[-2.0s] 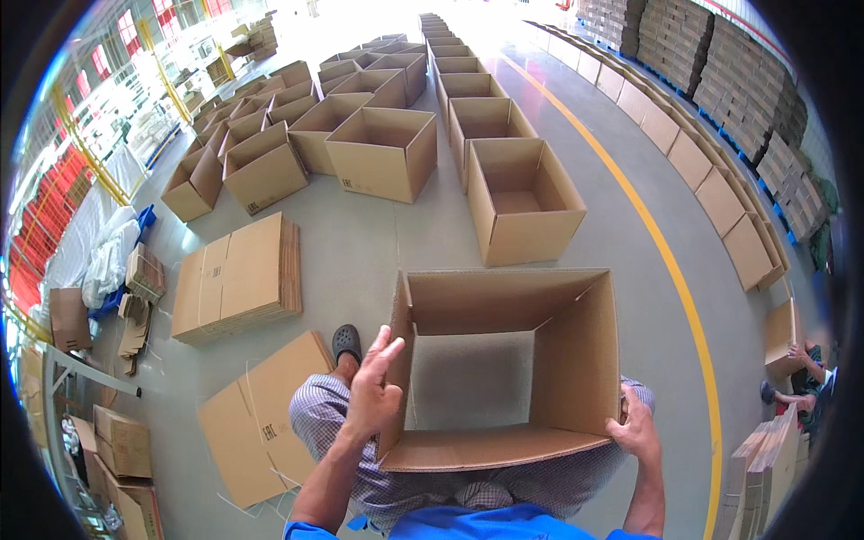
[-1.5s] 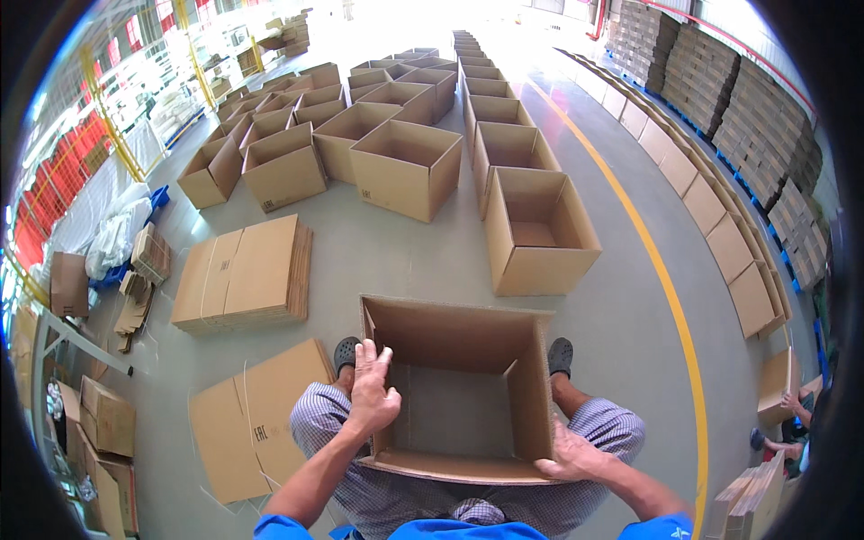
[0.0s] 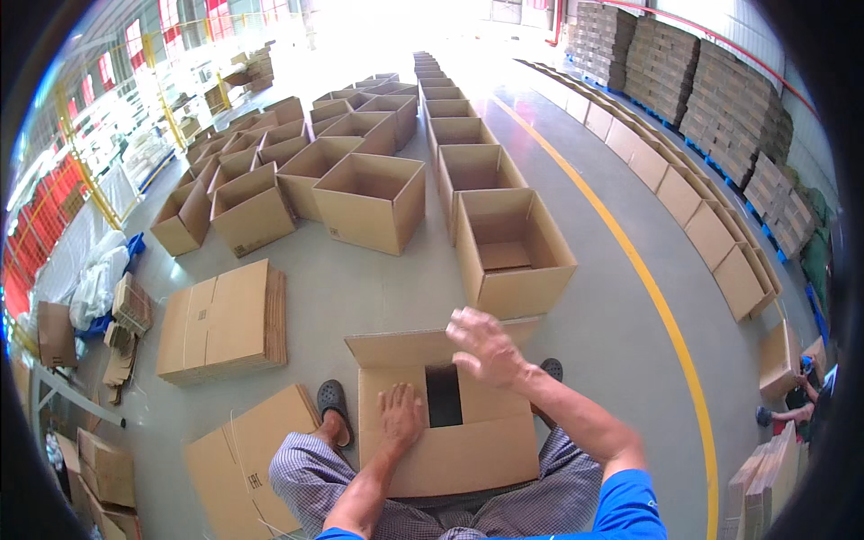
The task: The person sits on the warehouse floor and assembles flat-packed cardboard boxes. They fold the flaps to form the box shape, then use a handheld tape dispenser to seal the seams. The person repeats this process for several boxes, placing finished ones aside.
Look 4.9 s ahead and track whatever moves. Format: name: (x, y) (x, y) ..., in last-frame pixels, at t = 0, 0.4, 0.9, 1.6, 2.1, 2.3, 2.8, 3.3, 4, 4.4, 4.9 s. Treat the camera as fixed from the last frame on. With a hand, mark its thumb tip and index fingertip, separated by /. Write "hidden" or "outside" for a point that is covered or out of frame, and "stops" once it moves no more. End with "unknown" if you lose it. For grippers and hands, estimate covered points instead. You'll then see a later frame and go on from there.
brown cardboard box: (445, 412) (440, 427) (439, 421) (435, 435) (434, 441) (438, 439) (432, 437) (444, 424) (440, 433) (431, 432) (440, 421)
blue tape dispenser: hidden hidden hidden hidden hidden hidden hidden outside outside (239, 466) (455, 424)
left hand: (415, 401)/(407, 385) (326, 392)/(340, 388) (363, 393)/(363, 393) (344, 420)/(349, 420) (350, 423)/(338, 414) (376, 424)/(360, 402) (434, 454)/(418, 428) outside outside (237, 491)/(222, 469) (432, 420)/(433, 418)
right hand: (458, 359)/(453, 332) (485, 378)/(488, 378) (480, 411)/(490, 395) (503, 405)/(517, 405) (521, 397)/(517, 405) (511, 398)/(521, 391) (451, 413)/(454, 389) (468, 402)/(466, 391) (476, 408)/(474, 399) (494, 411)/(494, 401) (480, 413)/(479, 406)

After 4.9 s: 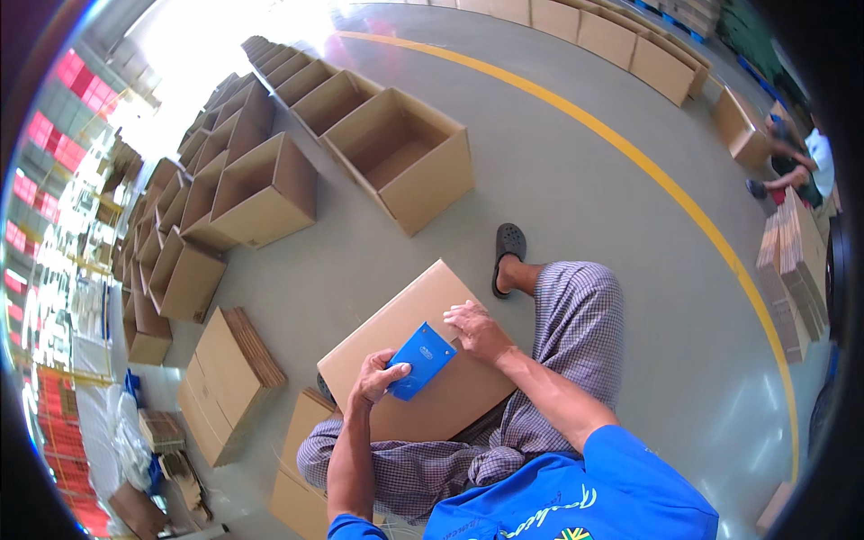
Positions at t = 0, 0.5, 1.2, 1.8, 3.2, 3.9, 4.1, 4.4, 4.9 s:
brown cardboard box: (421, 358) (426, 348) (426, 348) (426, 351) (419, 374) (400, 381) (406, 378) (395, 380) (407, 371)
blue tape dispenser: (420, 360) (418, 355) (424, 356) (432, 355) (333, 444) (354, 435) (358, 433) (370, 426) (374, 421)
left hand: (405, 365)/(410, 361) (407, 359)/(408, 358) (421, 353)/(407, 355) (432, 348)/(413, 354) (331, 446)/(323, 444) (346, 437)/(343, 433) (348, 435)/(346, 429) (354, 429)/(352, 411) (333, 367)/(328, 360)
right hand: (454, 328)/(449, 322) (457, 318)/(443, 339) (487, 284)/(489, 292) (482, 308)/(491, 306) (476, 284)/(495, 265) (398, 365)/(385, 337) (365, 397)/(350, 373) stops

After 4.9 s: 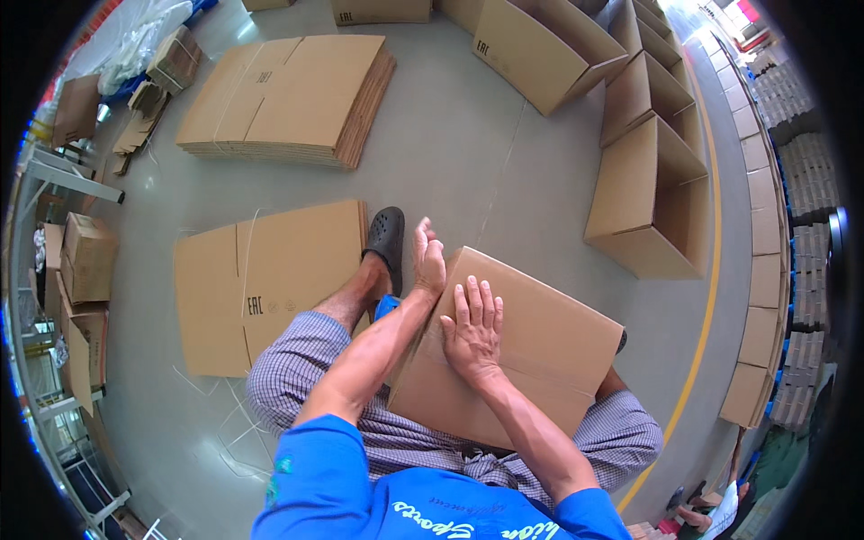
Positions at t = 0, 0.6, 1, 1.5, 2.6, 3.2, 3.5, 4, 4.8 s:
brown cardboard box: (510, 351) (519, 344) (543, 336) (535, 335) (541, 341) (549, 331) (553, 335) (557, 333) (549, 303)
blue tape dispenser: (386, 308) (386, 308) (386, 308) (433, 334) (417, 333) (375, 305) (399, 295) (414, 301) (411, 246)
left hand: (435, 239)/(431, 221) (401, 367)/(415, 371) (449, 369)/(455, 372) (421, 351)/(430, 323) (417, 335)/(404, 324) (390, 322)/(379, 313) (409, 298)/(404, 300) (431, 308)/(414, 303) (418, 276)/(413, 253)
right hand: (444, 320)/(459, 288) (449, 310)/(459, 279) (470, 308)/(492, 279) (473, 312)/(493, 282) (453, 333)/(489, 284) (442, 329)/(476, 278) (443, 315)/(478, 277) (463, 326)/(491, 295) (572, 352)/(598, 341)

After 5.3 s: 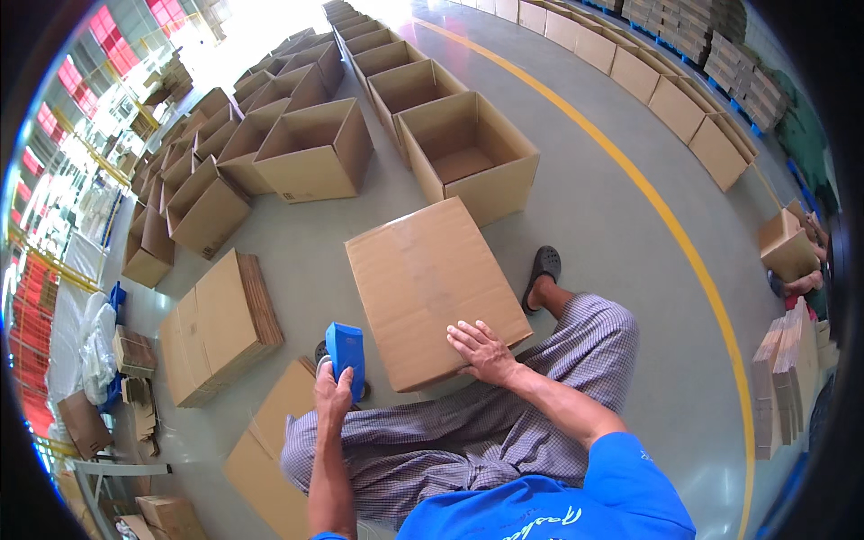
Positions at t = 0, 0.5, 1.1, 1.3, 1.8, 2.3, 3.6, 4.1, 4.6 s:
blue tape dispenser: (344, 360) (416, 365) (450, 418) (447, 416) (384, 396) (398, 398) (383, 399) (319, 415) (366, 398)
left hand: (353, 369)/(347, 366) (407, 393)/(409, 376) (438, 433)/(427, 413) (439, 430)/(420, 411) (384, 397)/(366, 391) (398, 397)/(375, 396) (391, 406)/(373, 392) (326, 417)/(311, 408) (376, 390)/(354, 392)
right hand: (467, 371)/(453, 338) (459, 371)/(452, 330) (480, 397)/(472, 401) (484, 393)/(477, 396) (536, 319)/(538, 332) (533, 318)/(536, 331) (486, 341)/(490, 355) stops

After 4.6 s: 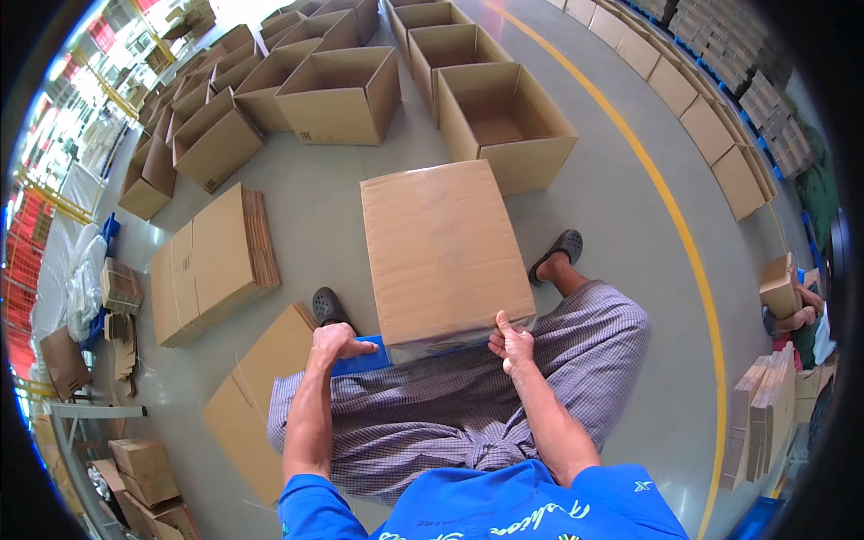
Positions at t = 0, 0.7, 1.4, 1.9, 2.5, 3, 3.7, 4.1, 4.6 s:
blue tape dispenser: (362, 355) (381, 269) (401, 268) stops
left hand: (373, 347)/(349, 347) (379, 290)/(364, 279) (479, 335)/(472, 313) (372, 336)/(361, 325) (449, 333)/(441, 319) (442, 334)/(436, 317) (388, 340)/(384, 337) (436, 345)/(396, 333) (359, 333)/(379, 331)
right hand: (500, 312)/(503, 326) (493, 322)/(489, 323) (504, 321)/(504, 322) (508, 321)/(508, 320) (495, 322)/(509, 318) (472, 328)/(472, 310) (525, 308)/(532, 310) (496, 320)/(507, 313) (545, 288)/(532, 290)

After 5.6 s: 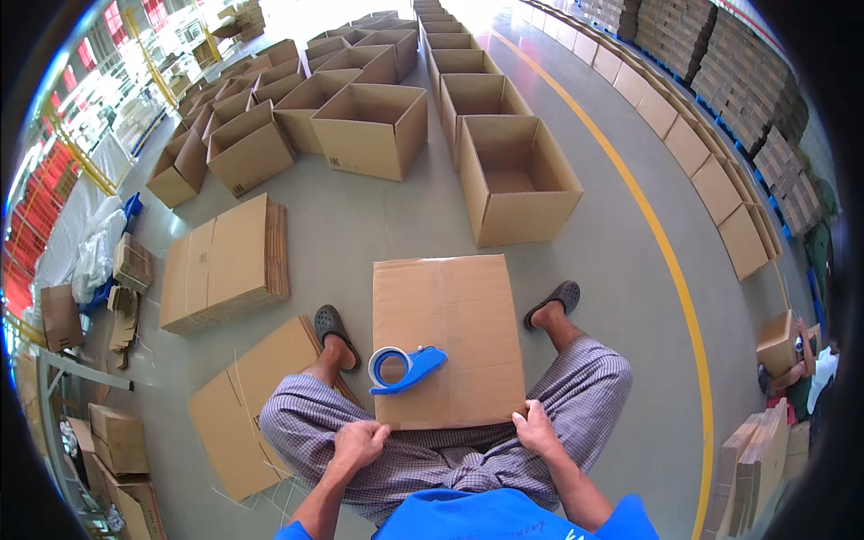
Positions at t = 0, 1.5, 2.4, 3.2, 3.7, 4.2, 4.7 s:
brown cardboard box: (447, 343) (444, 345) (446, 361) (446, 350) (441, 351) stops
blue tape dispenser: (406, 369) (309, 282) (324, 270) (313, 266) (323, 283) (316, 286) (333, 299)
left hand: (387, 425)/(380, 425) (302, 285)/(287, 281) (325, 269)/(312, 263) (313, 258)/(288, 256) (322, 275)/(305, 278) (318, 277)/(301, 279) (343, 303)/(326, 302)
right hand: (514, 412)/(527, 400) (525, 257)/(528, 261) (512, 282)/(524, 280) (399, 301)/(398, 274) (399, 302)/(396, 277) (399, 298)/(396, 275) (400, 292)/(400, 274)

